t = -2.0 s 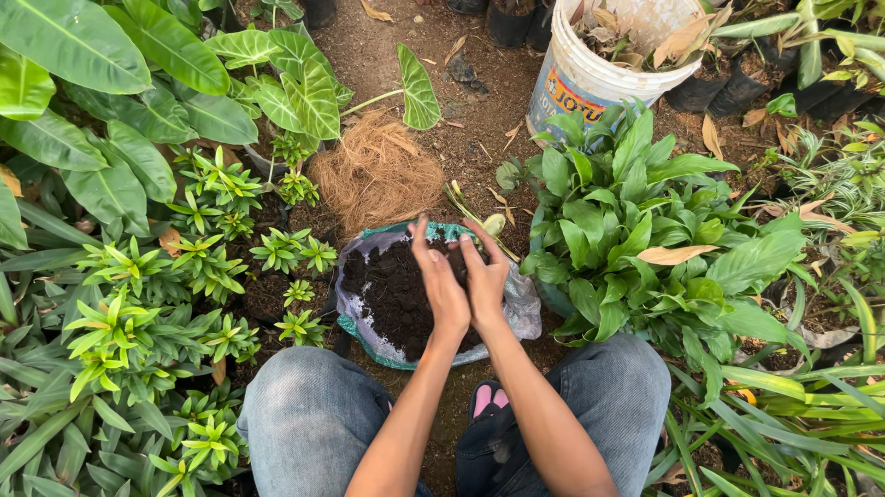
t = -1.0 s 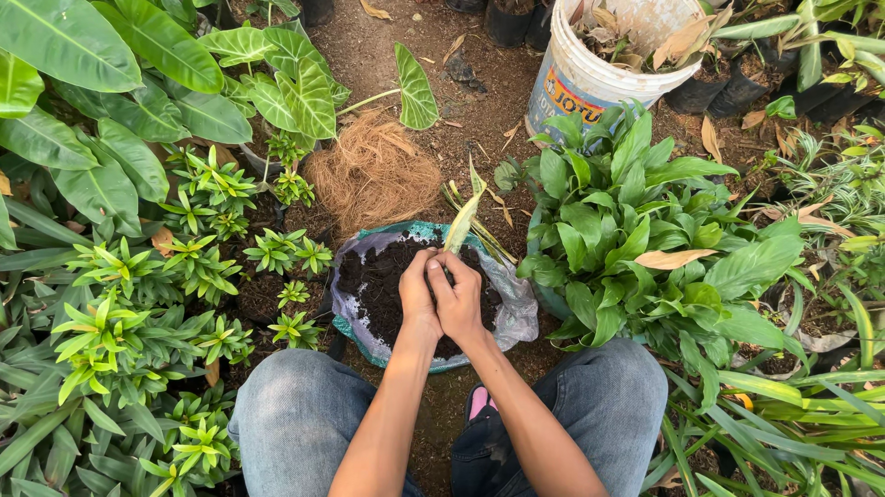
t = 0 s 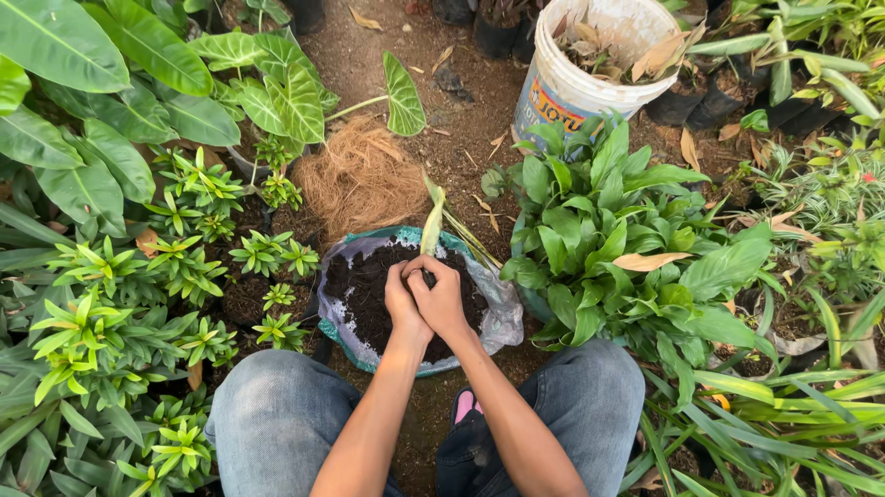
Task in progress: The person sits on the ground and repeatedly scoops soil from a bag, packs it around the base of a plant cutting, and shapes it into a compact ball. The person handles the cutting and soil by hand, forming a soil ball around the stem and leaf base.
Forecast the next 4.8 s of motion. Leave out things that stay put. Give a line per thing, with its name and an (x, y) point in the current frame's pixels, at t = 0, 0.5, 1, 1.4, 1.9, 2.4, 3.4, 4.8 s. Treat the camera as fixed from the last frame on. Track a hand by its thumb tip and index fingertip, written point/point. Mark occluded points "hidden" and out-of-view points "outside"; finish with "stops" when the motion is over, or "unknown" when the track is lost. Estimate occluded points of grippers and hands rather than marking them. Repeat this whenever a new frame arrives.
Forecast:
snake plant cutting with soil ball: (426, 273) (420, 277) (425, 277) (431, 264) (414, 263) (416, 268) (419, 269) (434, 256)
left hand: (398, 263)/(411, 262) (375, 261)/(425, 243) (398, 263)/(407, 273) (387, 255)/(422, 248) (394, 252)/(426, 247) (373, 243)/(408, 230) (394, 252)/(414, 254) (411, 249)/(433, 244)
right hand: (414, 270)/(409, 270) (393, 277)/(400, 270) (407, 266)/(411, 273) (413, 255)/(417, 262) (394, 265)/(406, 243) (394, 262)/(401, 259) (403, 256)/(404, 264) (410, 242)/(416, 226)

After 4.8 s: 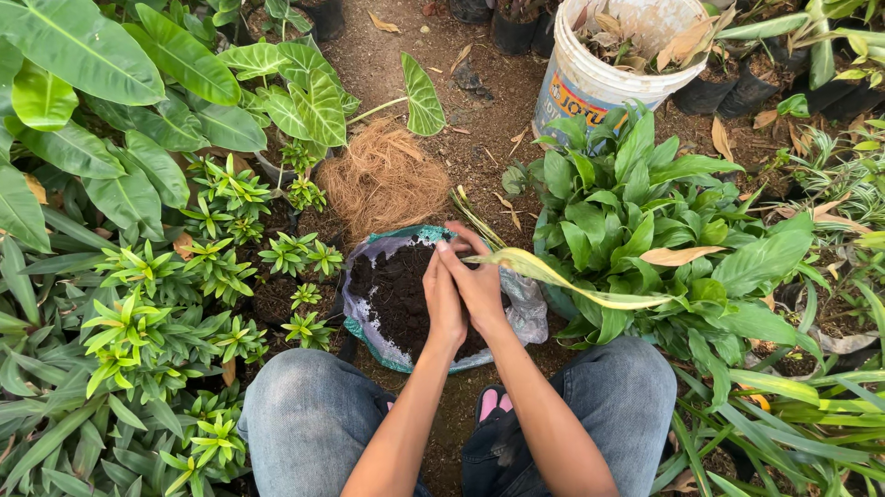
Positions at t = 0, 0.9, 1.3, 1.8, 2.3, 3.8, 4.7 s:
snake plant cutting with soil ball: (465, 261) (458, 277) (457, 261) (442, 267) (461, 268) (451, 277) (440, 281)
left hand: (440, 253)/(463, 248) (435, 255)/(443, 261) (413, 246)/(445, 238) (424, 251)/(439, 255) (440, 254)/(452, 247) (436, 268)/(453, 259) (428, 268)/(432, 262)
right hand: (439, 246)/(445, 229) (442, 258)/(438, 265) (433, 255)/(435, 258) (461, 255)/(457, 227) (480, 244)/(446, 242) (465, 260)/(452, 283) (444, 271)/(438, 261)

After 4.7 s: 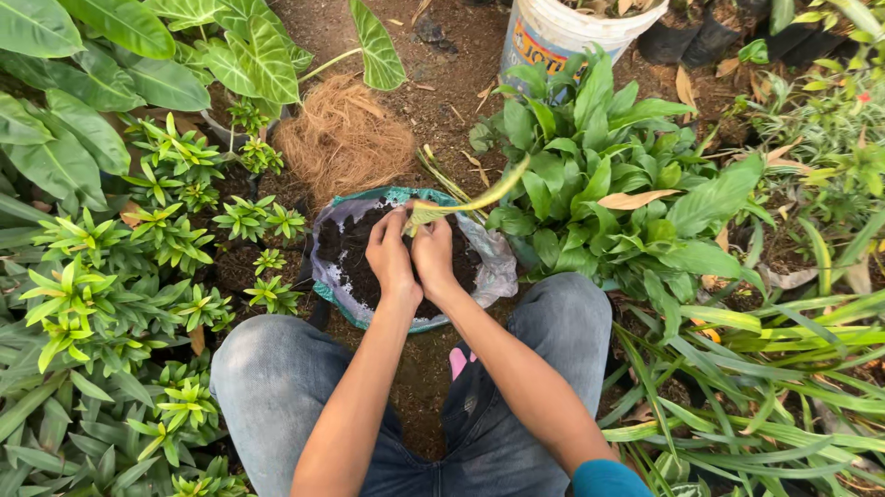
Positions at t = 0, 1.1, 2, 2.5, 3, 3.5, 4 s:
snake plant cutting with soil ball: (411, 231) (433, 237) (407, 227) (414, 216) (419, 215) (422, 213) (423, 224)
left hand: (397, 216)/(401, 210) (425, 222)/(435, 232) (399, 208)/(410, 190) (386, 192)/(406, 184) (376, 193)/(392, 179) (385, 187)/(410, 170) (368, 195)/(376, 179)
right hand: (415, 220)/(408, 210) (433, 226)/(411, 221) (409, 217)/(399, 189) (403, 219)/(411, 186) (408, 217)/(409, 192) (413, 205)/(409, 194) (398, 222)/(393, 203)

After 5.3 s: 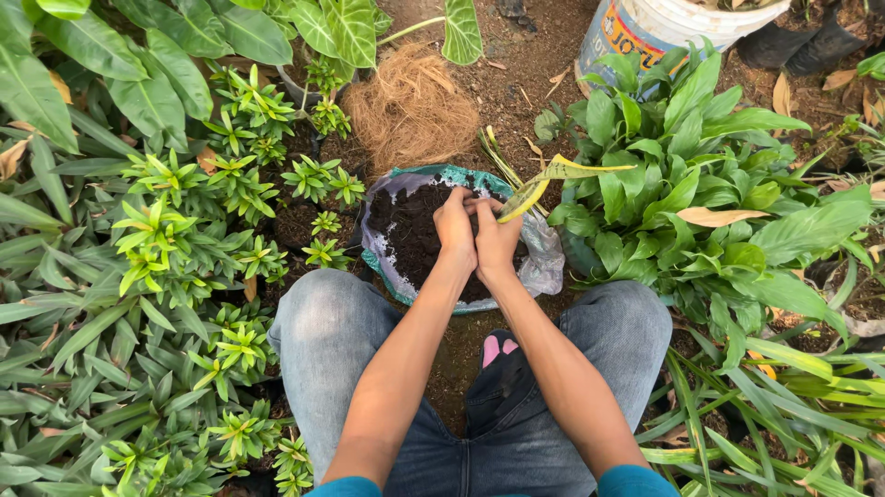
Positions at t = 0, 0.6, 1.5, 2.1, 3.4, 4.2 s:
snake plant cutting with soil ball: (489, 221) (488, 175) (480, 190) (474, 192) (454, 175) (451, 183)
left hand: (464, 190)/(475, 198) (462, 130)/(497, 128) (455, 162)/(467, 173) (453, 156)/(465, 155) (452, 142)/(464, 146) (450, 150)/(460, 153)
right hand: (481, 202)/(473, 207) (503, 138)/(495, 146) (471, 167)/(462, 177) (468, 171)/(468, 162) (466, 194)/(469, 161) (450, 210)/(456, 167)

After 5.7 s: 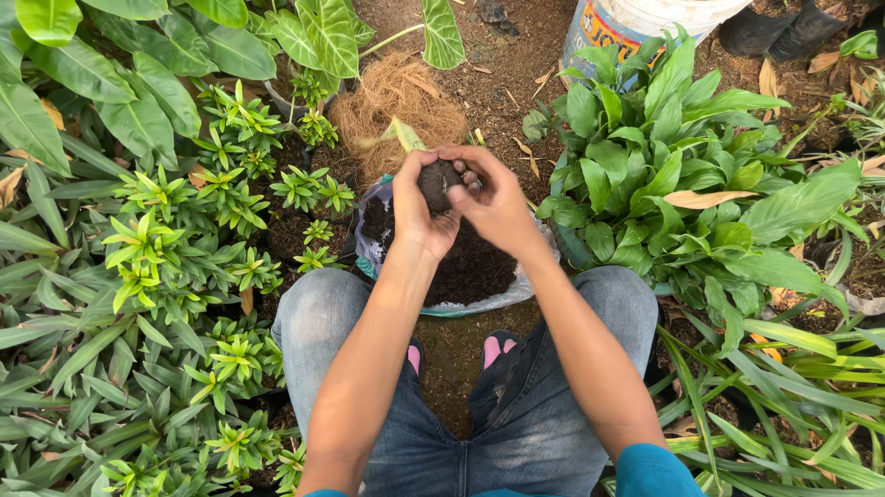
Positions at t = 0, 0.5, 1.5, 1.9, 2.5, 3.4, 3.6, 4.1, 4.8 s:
snake plant cutting with soil ball: (438, 184) (437, 184) (454, 187) (448, 191) (455, 194) (468, 194) (472, 194) (466, 191) (478, 175)
left hand: (431, 153)/(446, 156) (429, 153)/(453, 163) (433, 155)/(467, 162) (432, 157)/(455, 168) (438, 156)/(466, 166) (445, 171)/(473, 165) (456, 172)/(476, 150) (449, 166)/(471, 141) (434, 165)/(455, 112)
right hand: (445, 191)/(447, 155) (439, 198)/(448, 152) (479, 172)/(465, 145) (457, 179)/(450, 153) (472, 170)/(459, 155) (497, 163)/(469, 158) (498, 163)/(470, 158) (487, 161)/(467, 156) (510, 151)/(473, 155)

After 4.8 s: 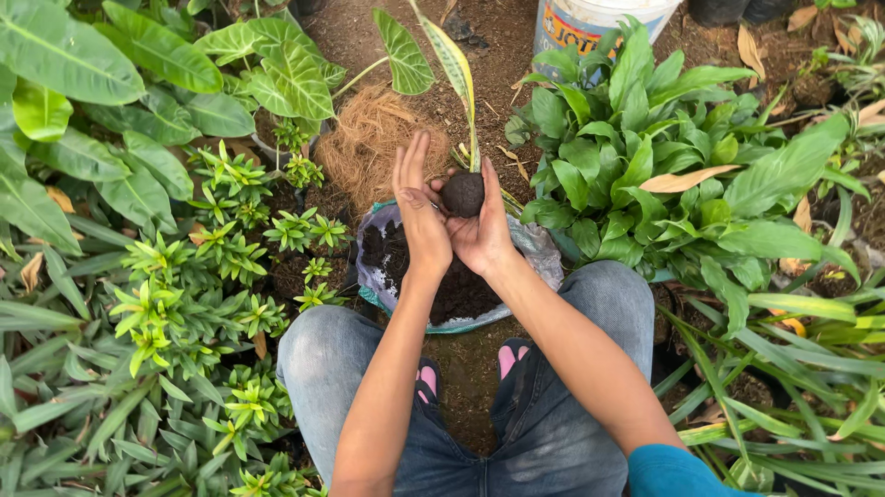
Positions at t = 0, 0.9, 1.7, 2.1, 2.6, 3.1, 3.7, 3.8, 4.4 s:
snake plant cutting with soil ball: (463, 192) (461, 185) (465, 176) (466, 177) (463, 180) (456, 179) (441, 186) (423, 191) (412, 197)
left hand: (409, 193)/(426, 135) (471, 204)/(454, 172) (445, 187)/(441, 156) (463, 200)/(447, 166) (474, 207)/(444, 163) (424, 173)/(436, 148) (385, 172)/(414, 151) (379, 175)/(417, 151) (400, 172)/(412, 160)
right hand: (491, 163)/(454, 174) (482, 159)/(447, 173) (486, 155)/(451, 163) (483, 155)/(443, 165) (484, 157)/(445, 170) (477, 151)/(443, 163) (456, 159)/(444, 170) (445, 171)/(435, 172) (443, 161)/(435, 156)

